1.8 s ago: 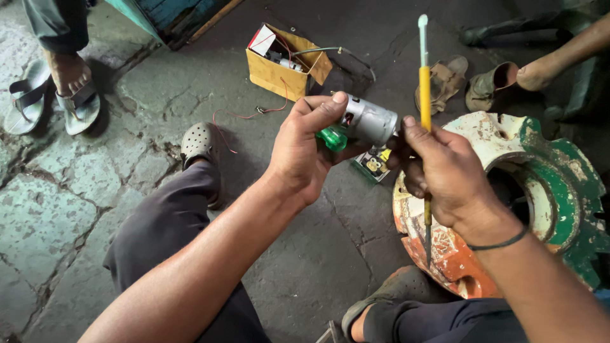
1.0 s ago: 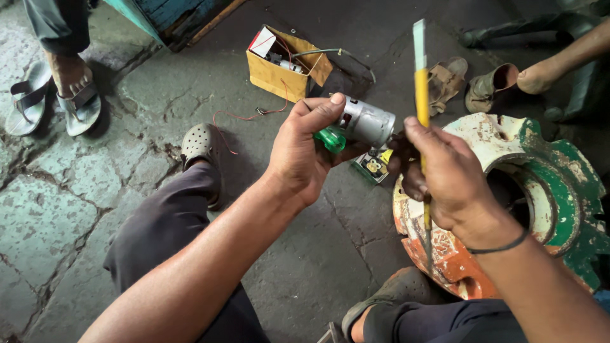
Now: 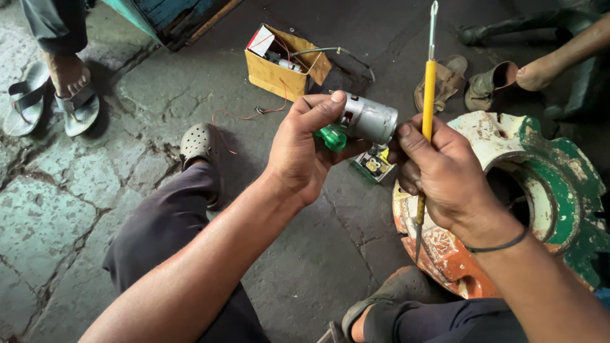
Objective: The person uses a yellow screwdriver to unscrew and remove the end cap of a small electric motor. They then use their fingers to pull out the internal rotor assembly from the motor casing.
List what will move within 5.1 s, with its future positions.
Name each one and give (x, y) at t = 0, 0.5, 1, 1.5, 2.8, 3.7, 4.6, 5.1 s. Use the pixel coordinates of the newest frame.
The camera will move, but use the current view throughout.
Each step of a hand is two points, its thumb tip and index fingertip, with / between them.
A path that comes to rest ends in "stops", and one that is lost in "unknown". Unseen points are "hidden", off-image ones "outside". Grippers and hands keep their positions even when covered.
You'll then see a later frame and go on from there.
small silver electric motor: (367, 119) (367, 120) (366, 118) (367, 120) (367, 120) (365, 117) (363, 137) (292, 101)
yellow screwdriver shaft: (427, 129) (428, 133) (426, 132) (428, 130) (430, 133) (429, 138) (407, 147) (442, 137)
green screwdriver handle: (332, 137) (332, 137) (331, 136) (331, 138) (331, 139) (329, 136) (325, 108) (324, 124)
left hand: (336, 96)/(335, 101) (336, 94)/(333, 101) (331, 91)/(333, 101) (335, 96)/(334, 101) (335, 96)/(334, 102) (333, 94)/(333, 99) (374, 116)/(370, 117) (265, 77)/(308, 95)
right hand: (406, 127)/(403, 135) (417, 125)/(404, 143) (397, 140)/(405, 133) (406, 130)/(403, 136) (409, 128)/(403, 135) (403, 142)/(403, 129) (419, 124)/(386, 143) (443, 131)/(417, 136)

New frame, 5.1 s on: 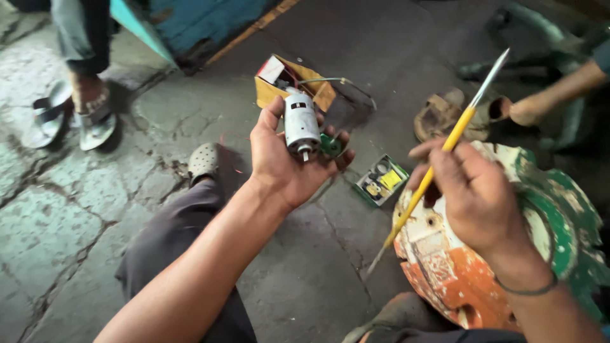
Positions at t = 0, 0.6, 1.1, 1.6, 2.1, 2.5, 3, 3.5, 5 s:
small silver electric motor: (301, 123) (296, 113) (329, 133) (326, 138) (326, 127) (311, 123) (297, 129) (303, 128) (313, 125)
yellow screwdriver shaft: (438, 160) (373, 207) (379, 237) (379, 237) (480, 154) (440, 152) (412, 180) (417, 181) (424, 181)
green screwdriver handle: (330, 145) (323, 138) (396, 144) (480, 150) (578, 157) hidden hidden hidden hidden
left hand: (277, 101)/(315, 118) (265, 84)/(305, 95) (312, 102)/(338, 118) (308, 108)/(337, 120) (338, 140)/(331, 100) (329, 142)/(324, 113) (313, 132)/(313, 101) (290, 90)/(319, 95) (301, 80)/(332, 95)
right hand: (439, 154)/(416, 159) (361, 211)/(375, 220) (360, 202)/(342, 219) (364, 193)/(343, 215) (516, 152)/(472, 140) (450, 198)/(469, 196) (448, 208)/(455, 198) (453, 211)/(460, 200) (455, 207)/(460, 200)

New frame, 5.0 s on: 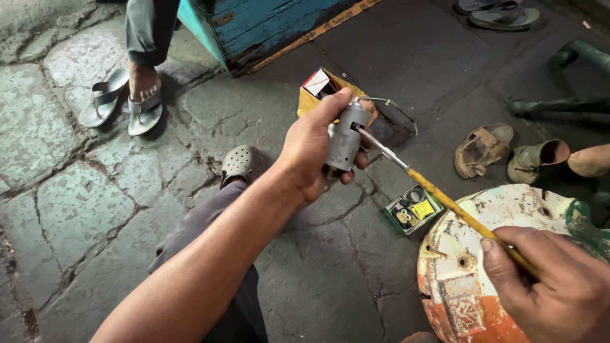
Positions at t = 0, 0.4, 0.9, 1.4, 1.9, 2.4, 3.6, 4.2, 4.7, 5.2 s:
small silver electric motor: (347, 136) (349, 137) (350, 138) (350, 138) (354, 139) (387, 171) (393, 180) (389, 176) (386, 179) (383, 168)
yellow screwdriver shaft: (456, 210) (451, 209) (446, 202) (443, 207) (498, 168) (483, 169) (426, 169) (430, 174) (421, 175) (392, 283)
green screwdriver handle: hidden hidden hidden hidden (487, 283) (406, 249) (384, 282) (367, 275) (359, 278) (451, 202)
left hand: (342, 91)/(370, 108) (345, 92)/(372, 113) (344, 92)/(372, 112) (341, 91)/(371, 111) (343, 97)/(368, 114) (385, 128)/(408, 154) (396, 135)/(407, 156) (388, 133)/(407, 160) (382, 139)/(395, 162) (378, 126)/(396, 150)
right hand: (487, 243)/(494, 236) (479, 240)/(489, 232) (477, 235)/(487, 225) (466, 238)/(472, 230) (489, 210)/(487, 204) (426, 166)/(432, 151) (407, 167)/(398, 174) (411, 171)/(400, 178) (401, 168)/(395, 183) (368, 253)/(389, 261)

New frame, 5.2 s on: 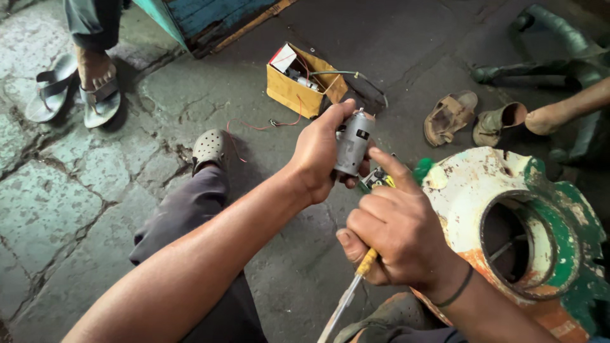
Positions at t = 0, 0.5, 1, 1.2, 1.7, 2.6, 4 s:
small silver electric motor: (355, 144) (358, 152) (358, 154) (361, 151) (358, 148) (376, 159) (375, 158)
yellow screwdriver shaft: (370, 255) (389, 232) (377, 224) (372, 219) (402, 209) (460, 148) (461, 148)
green screwdriver handle: (421, 171) hidden hidden hidden hidden (384, 233) (389, 219)
left hand: (346, 101)/(366, 125) (355, 109)/(375, 133) (360, 113)/(368, 132) (363, 111)/(366, 131) (361, 111)/(364, 130) (376, 152)/(381, 132) (380, 147)/(383, 144)
right hand: (345, 229)/(366, 235) (353, 206)/(375, 217) (344, 206)/(370, 219) (342, 203)/(365, 214) (363, 190)/(383, 212) (414, 141)/(402, 127) (414, 146)/(402, 130)

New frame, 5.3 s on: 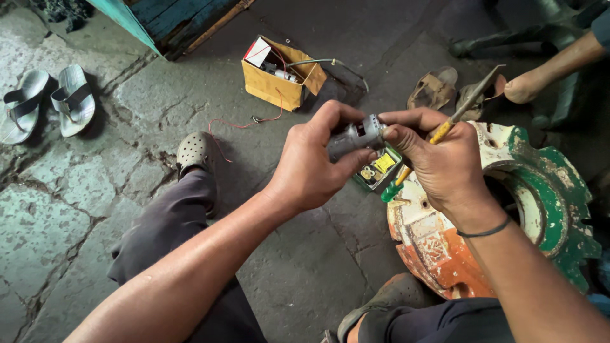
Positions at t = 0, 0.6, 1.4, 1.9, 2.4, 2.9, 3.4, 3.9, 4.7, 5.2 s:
yellow screwdriver shaft: (439, 133) (442, 133) (443, 137) (444, 138) (445, 138) (441, 141) (436, 143) (436, 145) hidden hidden
green screwdriver handle: (392, 191) (385, 192) (376, 216) (381, 208) (384, 207) (385, 205) (403, 197) (402, 203) (507, 174) hidden
left hand: (374, 155)/(358, 121) (370, 156)/(359, 119) (369, 154)/(351, 99) (376, 154)/(357, 113) (377, 157)/(361, 121) (374, 153)/(357, 118) (368, 150)/(351, 120) (372, 159)/(370, 102) (358, 125)/(352, 94) (361, 127)/(355, 97)
right hand: (389, 133)/(384, 118) (391, 131)/(385, 117) (395, 134)/(382, 119) (395, 136)/(385, 120) (396, 135)/(384, 121) (395, 134)/(383, 119) (384, 141)/(378, 117) (384, 143)/(384, 115) (429, 131)/(412, 120) (429, 123)/(415, 110)

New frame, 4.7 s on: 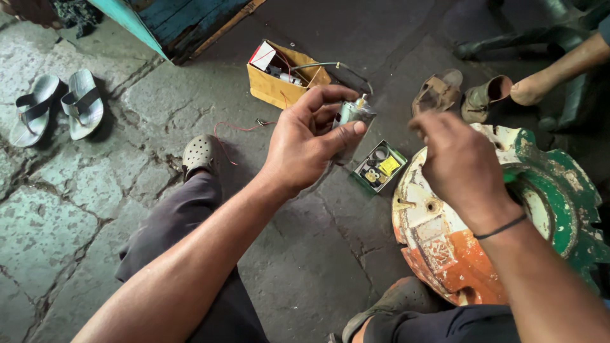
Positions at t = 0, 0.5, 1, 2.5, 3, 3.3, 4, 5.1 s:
small silver electric motor: (351, 131) (354, 132) (346, 128) (325, 126) (326, 142) (335, 148) (349, 150) (323, 141)
yellow screwdriver shaft: hidden hidden (434, 111) (369, 176) (371, 163) (513, 103) (540, 111) (395, 151)
green screwdriver handle: (510, 175) hidden hidden (349, 206) (375, 249) (404, 157) (413, 144) hidden
left hand: (362, 127)/(356, 97) (364, 129)/(359, 99) (353, 114)/(353, 89) (325, 89)/(331, 100) (323, 105)/(343, 115) (338, 123)/(350, 123) (351, 140)/(363, 138) (313, 103)/(346, 115)
right hand: (432, 133)/(415, 122) (432, 125)/(418, 112) (424, 121)/(425, 101) (364, 174)/(367, 178) (362, 191)/(363, 206) (508, 101)/(473, 116) (580, 99)/(528, 120) (386, 168)/(383, 158)

